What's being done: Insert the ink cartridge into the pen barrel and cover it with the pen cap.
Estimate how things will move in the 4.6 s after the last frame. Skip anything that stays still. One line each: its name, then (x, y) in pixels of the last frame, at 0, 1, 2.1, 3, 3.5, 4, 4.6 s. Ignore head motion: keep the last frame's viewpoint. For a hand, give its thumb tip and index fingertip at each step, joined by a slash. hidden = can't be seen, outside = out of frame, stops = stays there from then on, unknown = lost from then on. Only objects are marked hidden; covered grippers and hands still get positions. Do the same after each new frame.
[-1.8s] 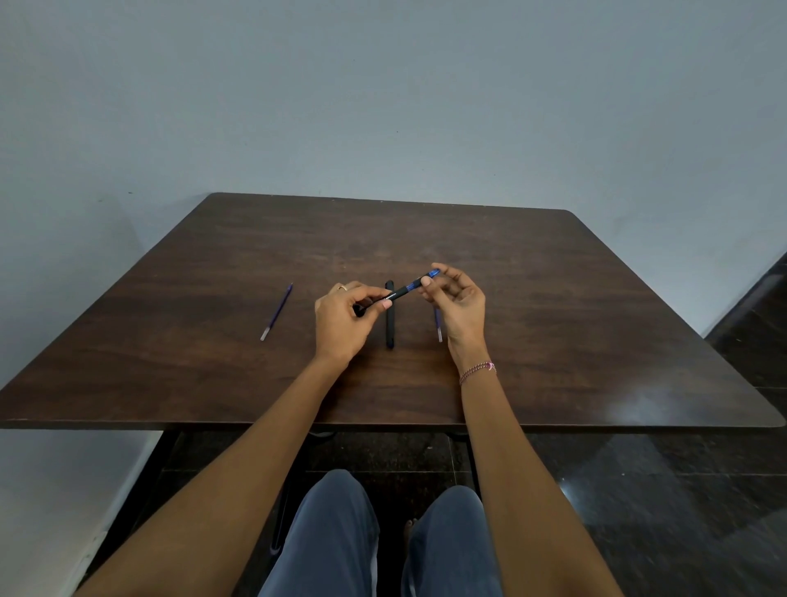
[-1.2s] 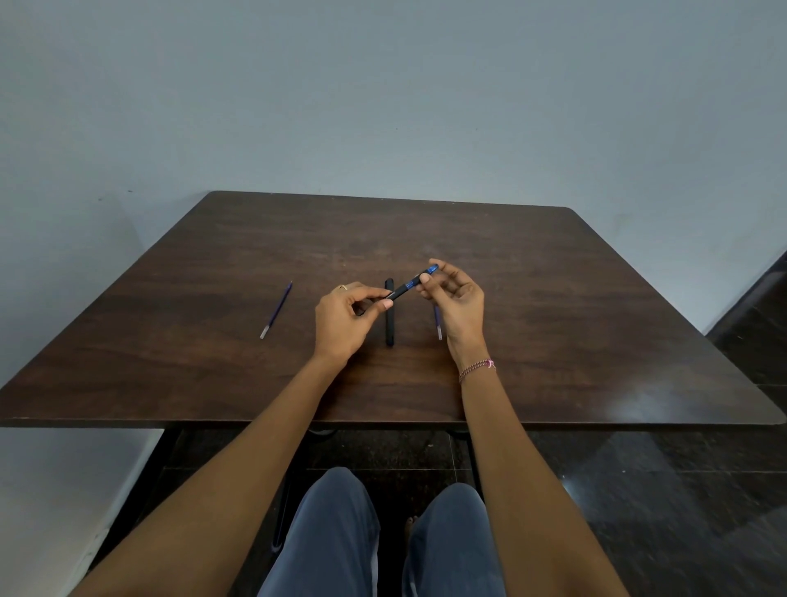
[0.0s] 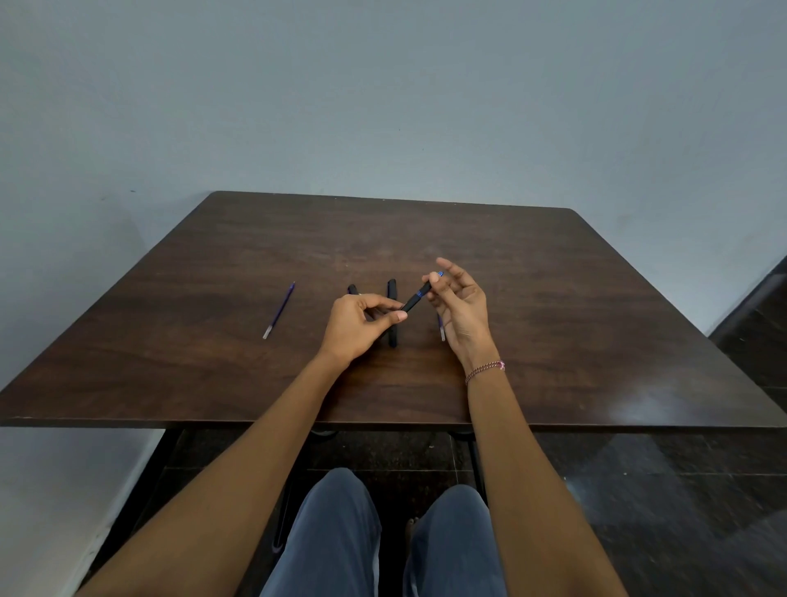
right hand: (430, 279)/(435, 262) (419, 283)/(419, 271) (431, 273)/(425, 264) stops

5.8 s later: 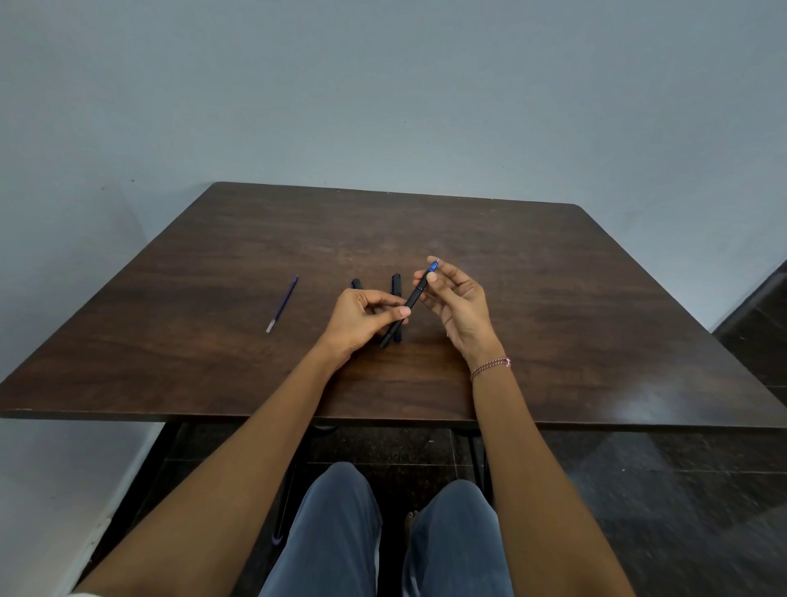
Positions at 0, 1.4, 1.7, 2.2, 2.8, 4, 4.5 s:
black pen barrel: (405, 310) (354, 278) (359, 278) (382, 288) (396, 301) stops
black pen grip with blue tip: (428, 275) (346, 238) (354, 238) (389, 247) (416, 264) hidden hidden
black pen cap with blue clip: (357, 284) hidden hidden (413, 260) (445, 260) (418, 264) (420, 262)
left hand: (409, 311)/(408, 300) (356, 275)/(352, 273) (361, 274)/(357, 272) (389, 288)/(386, 284) (400, 302)/(399, 296) (393, 300)/(396, 299) (403, 305)/(399, 295)
right hand: (427, 278)/(428, 261) (367, 275)/(363, 277) (372, 276)/(367, 277) (413, 263)/(419, 244) (445, 261)/(457, 246) (400, 284)/(425, 246) (401, 285)/(427, 245)

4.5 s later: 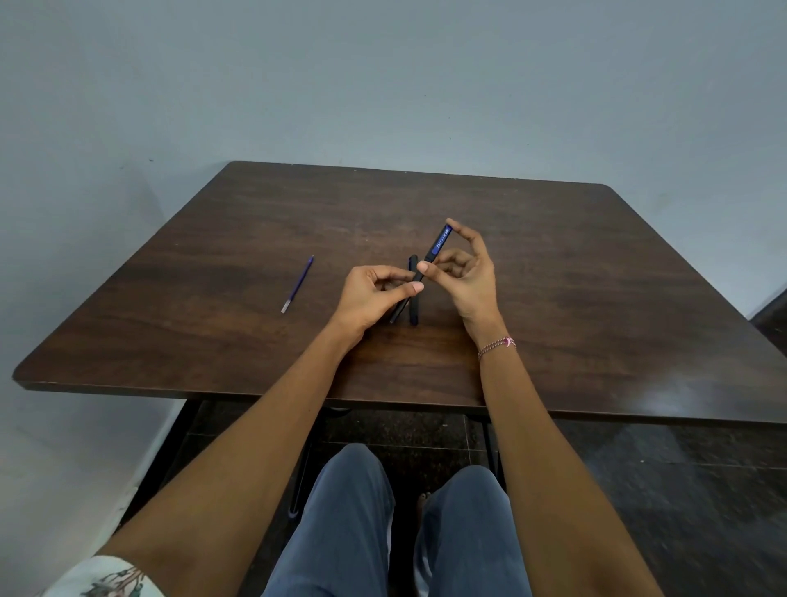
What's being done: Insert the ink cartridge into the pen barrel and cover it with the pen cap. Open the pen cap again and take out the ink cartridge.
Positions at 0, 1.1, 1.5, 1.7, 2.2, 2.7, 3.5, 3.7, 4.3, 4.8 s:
black pen barrel: (412, 288) (411, 290) (457, 281) (506, 281) (588, 298) (583, 307) (574, 307) stops
black pen cap with blue clip: (439, 241) (424, 234) (462, 225) (500, 230) (576, 264) (563, 277) (557, 278) stops
left hand: (420, 288)/(416, 277) (415, 287)/(410, 278) (461, 278)/(451, 273) (506, 281)/(493, 281) (586, 298)/(572, 291) (585, 306)/(559, 284) (466, 272)/(443, 254) (444, 309)/(415, 262) (428, 327)/(416, 276) (431, 329)/(416, 276)
right hand: (418, 267)/(446, 225) (408, 264)/(424, 215) (456, 252)/(461, 209) (500, 237)/(495, 218) (584, 233)/(568, 256) (564, 249)/(553, 270) (508, 218)/(501, 224) (445, 234)/(442, 239) (415, 268)/(409, 257) (411, 263)/(406, 248)

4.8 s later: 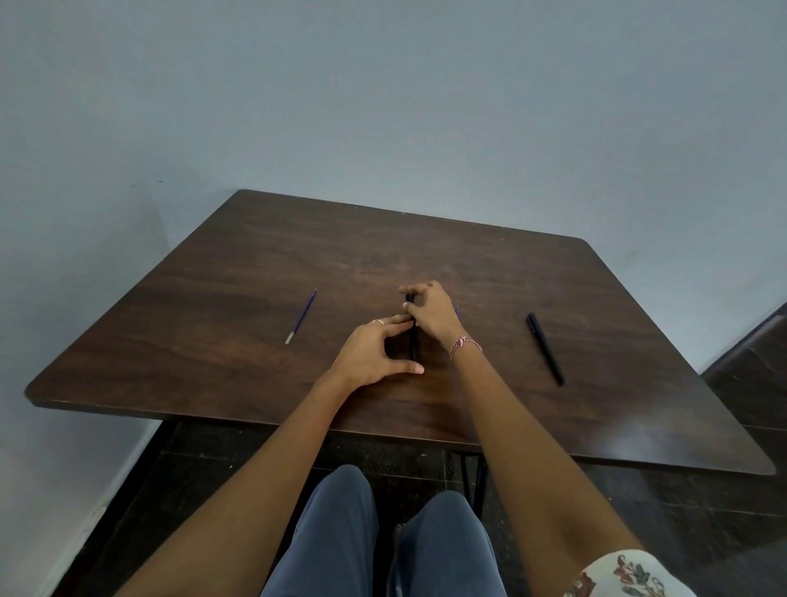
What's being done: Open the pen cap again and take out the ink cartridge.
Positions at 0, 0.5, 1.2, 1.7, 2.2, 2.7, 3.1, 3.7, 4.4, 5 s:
black pen barrel: (413, 337) (412, 326) (405, 333) (395, 320) (385, 324) (387, 319) (389, 321) (397, 316) (411, 318) (395, 325)
black pen cap with blue clip: (409, 304) (414, 291) (389, 297) (378, 290) (362, 294) (366, 288) (354, 288) (358, 284) (370, 304) (379, 320)
black pen grip with blue tip: hidden hidden hidden hidden hidden hidden hidden (388, 291) (419, 278) (394, 283)
left hand: (423, 367)/(412, 316) (417, 354)/(411, 312) (385, 287)/(400, 285) (377, 284)/(385, 275) (364, 290)/(365, 291) (361, 277)/(374, 274) (348, 279)/(355, 274) (350, 278)/(351, 276) (388, 310)/(385, 305) (374, 286)/(381, 273)
right hand: (407, 303)/(403, 288) (414, 309)/(421, 290) (399, 316)/(398, 305) (390, 318)/(389, 312) (382, 323)/(382, 320) (382, 319)/(389, 326) (384, 326)/(392, 325) (391, 322)/(402, 323) (405, 307)/(410, 311) (388, 315)/(390, 318)

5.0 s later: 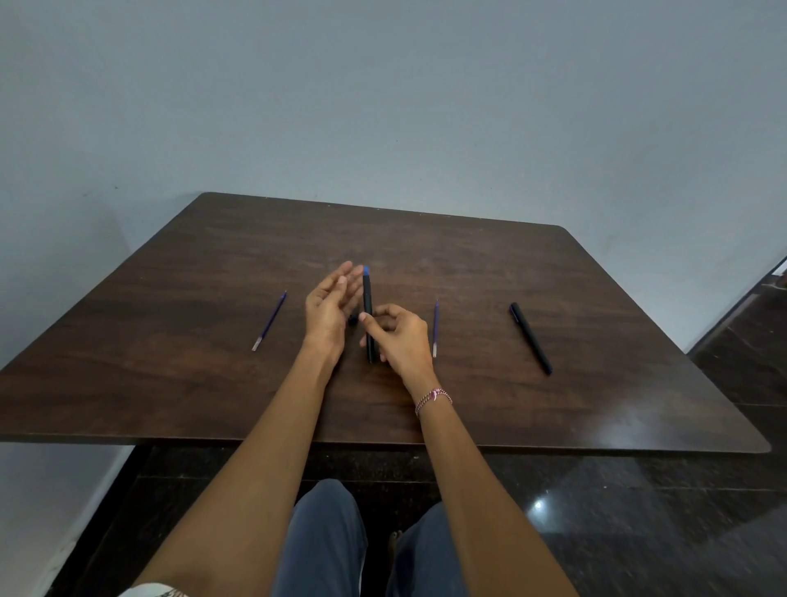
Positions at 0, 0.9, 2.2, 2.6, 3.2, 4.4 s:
black pen grip with blue tip: (366, 278) (348, 290) (367, 284) (370, 284) (371, 284) (362, 285)
left hand: (346, 283)/(353, 269) (354, 274)/(355, 277) (361, 283)/(372, 274) (361, 283)/(367, 274) (366, 285)/(366, 274) (367, 285)/(363, 272)
right hand: (363, 313)/(365, 316) (349, 326)/(357, 327) (356, 321)/(368, 324) (359, 322)/(369, 324) (359, 320)/(367, 324) (354, 324)/(360, 322)

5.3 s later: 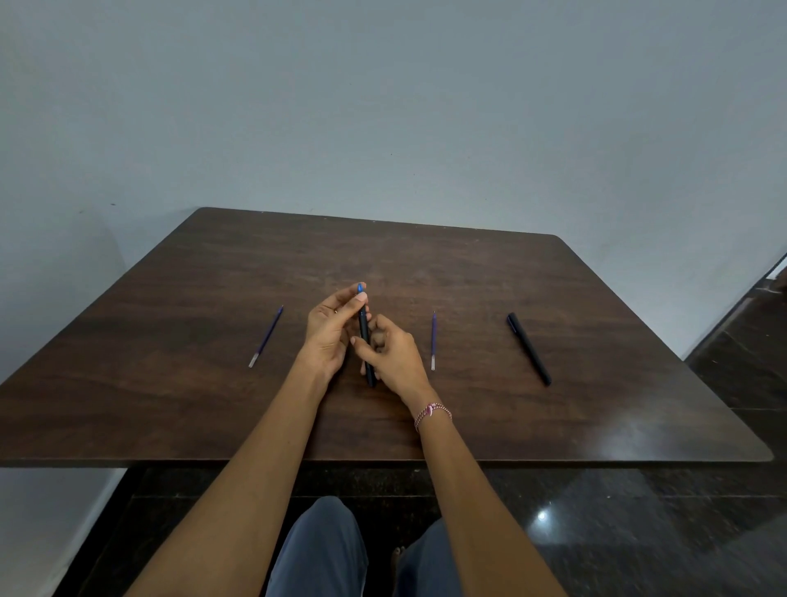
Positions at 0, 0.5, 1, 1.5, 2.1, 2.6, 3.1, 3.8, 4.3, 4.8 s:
black pen grip with blue tip: (362, 298) (362, 299) (361, 297) (363, 296) (360, 296) (354, 292) (328, 265) hidden hidden hidden
thin blue ink cartridge: hidden hidden hidden hidden hidden hidden (357, 300) (366, 294) (365, 292) (365, 286)
left hand: (365, 298)/(363, 287) (358, 296)/(366, 290) (351, 293)/(361, 285) (359, 302)/(362, 285) (360, 300)/(358, 286) (355, 293)/(351, 281) (330, 267)/(324, 256) (335, 303)/(328, 297) (360, 287)/(360, 286) (367, 277)/(363, 276)
right hand: (352, 338)/(360, 335) (353, 338)/(361, 335) (354, 337)/(361, 335) (354, 335)/(363, 335) (350, 334)/(362, 316) (353, 332)/(358, 317) (355, 331)/(358, 316) (358, 324)/(366, 307) stops

